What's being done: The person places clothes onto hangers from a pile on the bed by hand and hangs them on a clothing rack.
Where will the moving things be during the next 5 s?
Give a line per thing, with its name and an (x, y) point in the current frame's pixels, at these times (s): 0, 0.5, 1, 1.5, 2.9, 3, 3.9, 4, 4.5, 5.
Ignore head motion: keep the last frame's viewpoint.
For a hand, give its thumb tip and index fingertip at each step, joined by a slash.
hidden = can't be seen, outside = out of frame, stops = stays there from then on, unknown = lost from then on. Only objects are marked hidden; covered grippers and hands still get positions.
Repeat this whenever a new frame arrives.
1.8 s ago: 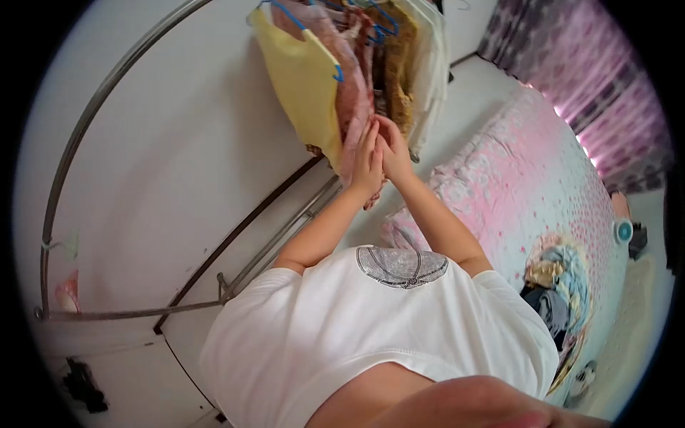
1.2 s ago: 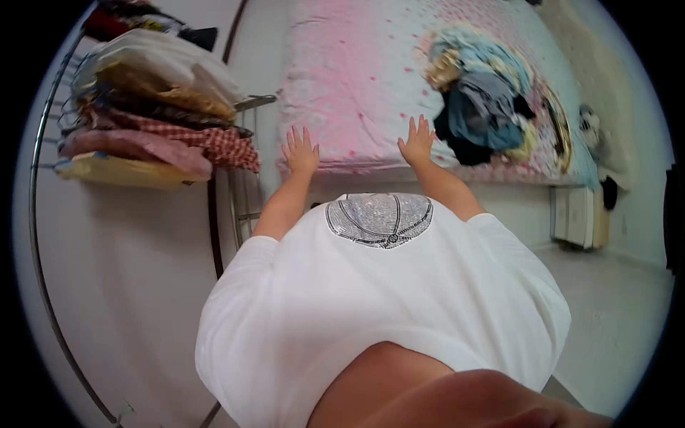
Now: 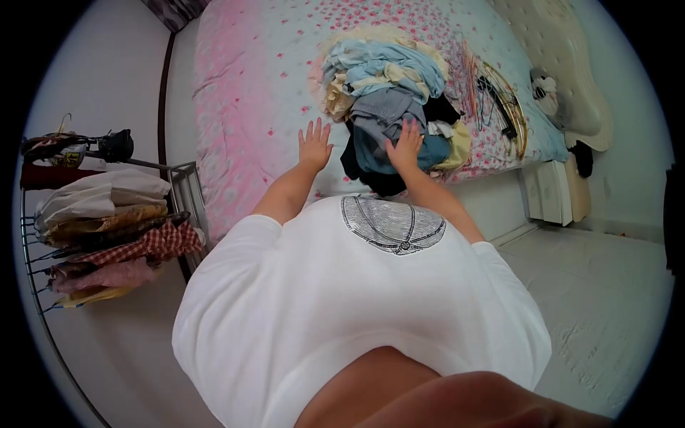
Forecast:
light blue and cream garment: (385, 77) (385, 77) (383, 74) (402, 48) (408, 106) (408, 107) (415, 80) (413, 84) (406, 107) (406, 104)
right hand: (387, 140)/(406, 120) (420, 84)/(435, 58) (417, 87)/(411, 72) (437, 25)/(423, 21) (431, 89)/(430, 88) (432, 95)/(431, 92) (458, 55)/(455, 50) (453, 55)/(450, 53) (425, 84)/(418, 84) (427, 87)/(424, 85)

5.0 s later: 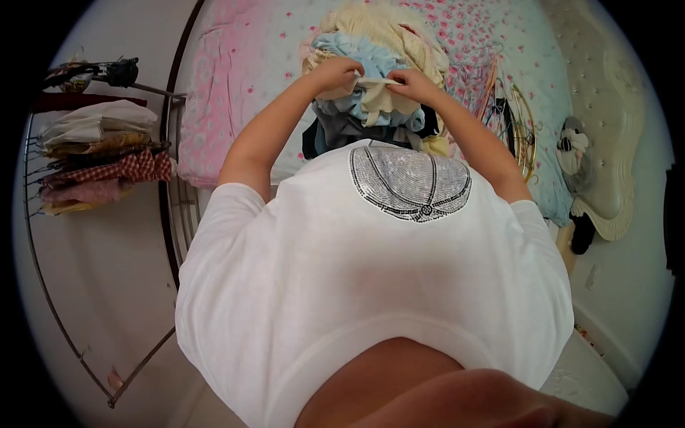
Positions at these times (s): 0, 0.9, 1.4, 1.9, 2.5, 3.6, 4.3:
light blue and cream garment: (369, 100) (385, 96) (392, 97) (383, 113) (396, 114) (425, 105) (427, 102)
left hand: (353, 75)/(362, 72) (347, 78)/(333, 70) (351, 86)/(350, 83) (328, 108)/(322, 102) (345, 103)/(343, 97) (411, 91)/(407, 85) (413, 88)/(410, 83)
right hand: (388, 88)/(390, 84) (450, 97)/(448, 91) (461, 95)/(469, 83) (458, 132)/(459, 129) (477, 116)/(477, 110) (475, 136)/(475, 136) (508, 135)/(500, 139)

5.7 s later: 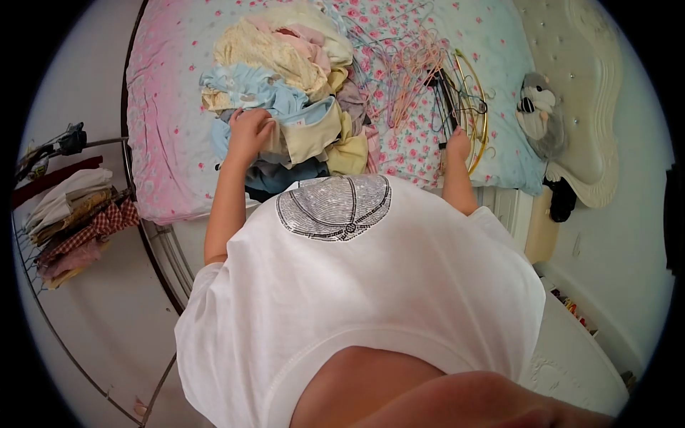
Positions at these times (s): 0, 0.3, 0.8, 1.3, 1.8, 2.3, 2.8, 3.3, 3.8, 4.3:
light blue and cream garment: (291, 131) (291, 132) (294, 132) (296, 133) (295, 136) (292, 134) (293, 133) (298, 130) (305, 134) (305, 134)
dark blue wire hanger: (446, 105) (449, 105) (437, 111) (436, 101) (433, 111) (441, 101) (439, 103) (440, 107) (445, 109) (430, 110)
tangled bunch of pink hangers: (413, 77) (415, 75) (415, 77) (416, 76) (412, 74) (414, 67) (414, 72) (415, 70) (400, 57) (393, 47)
left hand: (271, 123)/(268, 117) (271, 126)/(268, 121) (275, 128)/(271, 122) (278, 133)/(275, 126) (278, 133)/(275, 127) (274, 135)/(271, 129) (275, 135)/(272, 130) (289, 117)/(286, 113) (353, 94)/(352, 83) (386, 58)/(392, 38)
right hand: (458, 125)/(456, 134) (460, 129)/(460, 138) (436, 116)/(435, 106) (425, 123)/(433, 123) (429, 146)/(447, 134) (439, 115)/(439, 117) (443, 110)/(438, 113) (437, 119)/(432, 119) (453, 138)/(444, 125) (436, 159)/(429, 139)

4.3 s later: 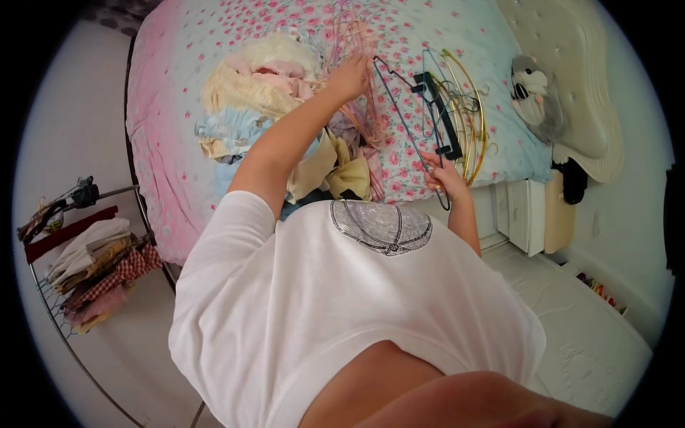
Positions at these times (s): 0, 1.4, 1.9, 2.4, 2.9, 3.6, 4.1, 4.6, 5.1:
light blue and cream garment: (305, 166) (305, 166) (305, 166) (289, 169) stops
dark blue wire hanger: (417, 123) (411, 114) (420, 114) (422, 110) (438, 125) (435, 122) (441, 121) (442, 120) (435, 136)
tangled bunch of pink hangers: (359, 75) (353, 68) (389, 99) stops
left hand: (365, 79)/(366, 58) (365, 64)/(369, 50) (338, 111)/(341, 104) (299, 131)/(300, 122) (286, 137)/(287, 129) (279, 140)/(280, 133) (280, 141)/(281, 135) (277, 163)/(270, 144) (284, 148)/(286, 136)
right hand: (431, 172)/(421, 153) (419, 155)/(410, 139) (421, 130)/(416, 123) (420, 137)/(431, 136) (436, 150)/(444, 144) (439, 147)/(453, 139) (447, 138)/(442, 141) (441, 138)/(450, 136) (435, 164)/(432, 160)

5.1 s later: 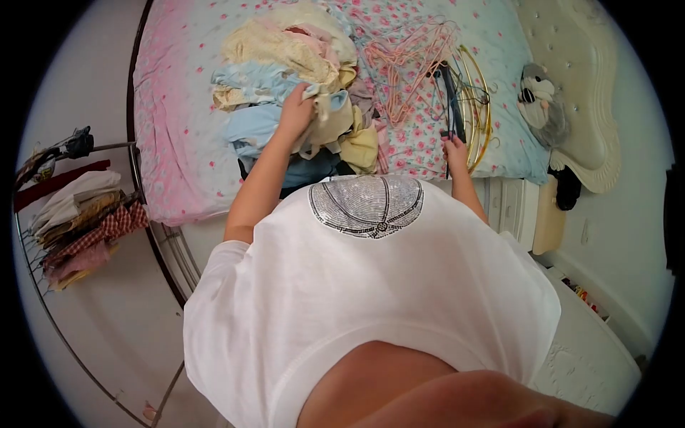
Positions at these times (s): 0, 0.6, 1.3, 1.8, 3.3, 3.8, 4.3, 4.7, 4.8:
light blue and cream garment: (305, 120) (280, 127) (276, 127) (276, 127) (276, 127) (276, 127) (290, 124) (288, 133) (292, 133)
dark blue wire hanger: (447, 116) (427, 111) (449, 90) (450, 86) (386, 37) (423, 66) (401, 95) (350, 116) (342, 123)
tangled bunch of pink hangers: (407, 66) (375, 58) (373, 39) (373, 40) (400, 52) (416, 73) stops
left hand: (310, 98)/(313, 88) (342, 103)/(340, 87) (392, 61)/(382, 45) (389, 51)/(384, 49) (401, 83)/(402, 78) (393, 94)/(395, 89) (355, 86)/(357, 65) (309, 120)/(311, 112) (307, 125)/(309, 119)
right hand: (445, 140)/(442, 137) (430, 160)/(428, 145) (480, 139)/(466, 121) (486, 132)/(476, 112) (420, 79)/(414, 63) (434, 104)/(435, 89) (447, 134)/(431, 120) (385, 117)/(384, 104) (368, 120)/(366, 107)

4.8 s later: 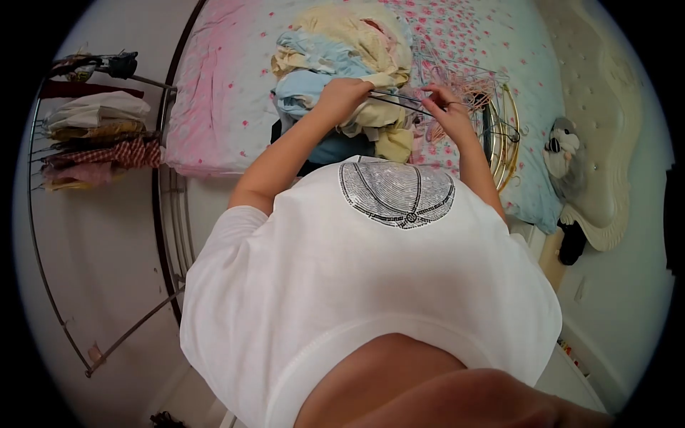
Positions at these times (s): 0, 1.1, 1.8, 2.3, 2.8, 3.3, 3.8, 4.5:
light blue and cream garment: (337, 112) (351, 93) (337, 106) (342, 109) (337, 106) (327, 101) stops
dark blue wire hanger: (398, 101) (421, 126) (389, 124) (393, 117) (370, 109) (372, 106) (372, 97) (371, 103)
left hand: (366, 95)/(368, 90) (326, 76)/(331, 64) (299, 103)/(305, 95) (305, 99)/(303, 89) (315, 78)/(311, 76) (319, 83)/(324, 72) (321, 83)/(324, 78) (317, 82)/(320, 74)
right hand: (424, 102)/(424, 92) (450, 126)/(446, 126) (422, 119)/(423, 122) (423, 129)/(424, 131) (409, 118)/(411, 120) (399, 96)/(398, 97) (393, 85)/(393, 85) (398, 94)/(398, 92)

